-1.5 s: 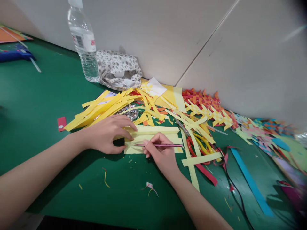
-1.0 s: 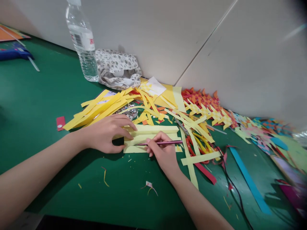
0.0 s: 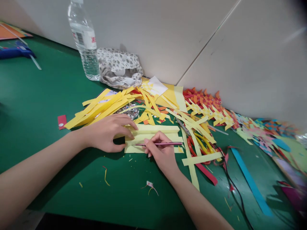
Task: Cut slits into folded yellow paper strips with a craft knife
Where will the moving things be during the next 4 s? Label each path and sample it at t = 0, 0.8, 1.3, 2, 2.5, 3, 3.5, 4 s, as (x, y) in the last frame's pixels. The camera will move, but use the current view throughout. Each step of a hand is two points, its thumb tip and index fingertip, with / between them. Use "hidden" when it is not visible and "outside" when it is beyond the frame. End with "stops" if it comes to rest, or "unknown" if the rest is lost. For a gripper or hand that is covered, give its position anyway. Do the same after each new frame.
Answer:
pink craft knife: (159, 144) (153, 145) (153, 145) (156, 145) (156, 145) (157, 144) (150, 168) (146, 166)
folded pale yellow paper sheet: (152, 135) (152, 136) (152, 136) (152, 136) (152, 136) (152, 136) (153, 134) (149, 119)
pale yellow paper strip with a darker tip: hidden hidden hidden hidden hidden hidden (164, 150) (157, 151)
left hand: (125, 143)/(132, 141) (125, 142)/(130, 141) (125, 142)/(130, 142) (126, 142)/(131, 142) (125, 142)/(131, 142) (126, 141)/(131, 142) (129, 140)/(132, 141) (131, 119)/(129, 119)
right hand: (143, 139)/(151, 145) (139, 141)/(146, 146) (138, 143)/(145, 147) (140, 141)/(149, 146) (140, 142)/(149, 147) (141, 141)/(150, 146) (135, 168)/(129, 156) (135, 161)/(133, 161)

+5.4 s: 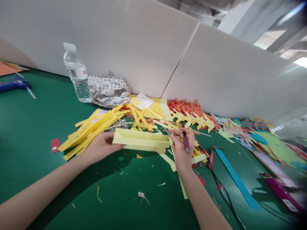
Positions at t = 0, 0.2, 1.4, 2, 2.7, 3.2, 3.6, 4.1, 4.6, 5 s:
pink craft knife: (186, 140) (187, 144) (159, 152) (147, 155) stops
folded pale yellow paper sheet: (141, 140) (146, 149) stops
left hand: (127, 145)/(128, 140) (130, 155)/(131, 154) (122, 147)/(119, 147) (120, 155)/(119, 156) stops
right hand: (174, 133)/(179, 131) (182, 132)/(177, 127) (147, 147)/(150, 153) (134, 154)/(139, 157) (134, 152)/(139, 157) (135, 152)/(142, 157) (133, 154)/(137, 157) (133, 153)/(138, 157) (132, 155)/(137, 158) (134, 153)/(139, 158)

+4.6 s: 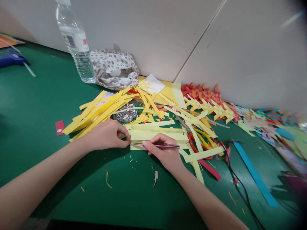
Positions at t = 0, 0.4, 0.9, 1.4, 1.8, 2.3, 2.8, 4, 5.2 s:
pink craft knife: (156, 146) (157, 146) (159, 145) (165, 145) (160, 144) (163, 144) (166, 144) (174, 143) (170, 142)
right hand: (143, 144)/(148, 147) (145, 142)/(151, 147) (145, 140)/(152, 147) (152, 140)/(159, 146) (146, 141)/(152, 146) (149, 140)/(156, 146) (153, 139)/(159, 145) (161, 137)/(168, 144) (156, 138)/(162, 144)

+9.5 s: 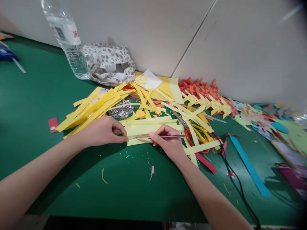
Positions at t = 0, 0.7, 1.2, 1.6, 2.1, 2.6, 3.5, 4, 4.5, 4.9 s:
pink craft knife: (161, 137) (166, 136) (170, 136) (172, 136) (174, 134) (179, 133) (190, 132) (191, 132) (193, 164) (187, 180)
folded pale yellow paper sheet: (153, 132) (153, 132) (153, 132) (152, 132) (152, 132) (152, 132) (152, 132) (146, 136) (123, 142) (153, 144)
left hand: (125, 138)/(122, 139) (125, 138)/(123, 139) (124, 138)/(122, 138) (125, 138)/(122, 139) (125, 139)/(123, 139) (124, 138)/(123, 139) (124, 139)/(123, 139) (117, 141)/(113, 142) (83, 151)/(84, 144) (118, 171)/(125, 153)
right hand: (149, 134)/(155, 139) (152, 132)/(159, 138) (157, 131)/(164, 137) (159, 131)/(166, 137) (161, 130)/(168, 135) (167, 129)/(174, 134) (176, 129)/(183, 133) (177, 128)/(185, 133) (177, 154)/(167, 146) (174, 175)/(168, 166)

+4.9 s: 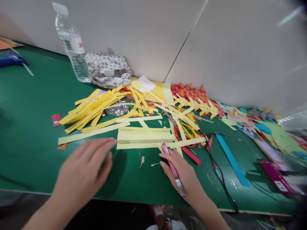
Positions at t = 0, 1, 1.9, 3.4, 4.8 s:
pink craft knife: (173, 167) (168, 152) (155, 146) (188, 148) (177, 146)
folded pale yellow paper sheet: (145, 137) (124, 138) stops
left hand: (112, 157)/(118, 142) (139, 173)/(139, 153) (139, 174)/(137, 151) (137, 173)/(137, 152) (137, 172)/(137, 151)
right hand: (162, 164)/(157, 156) (154, 148)/(156, 148) (145, 145)/(147, 146) (177, 145)/(179, 146) (167, 144)/(169, 145)

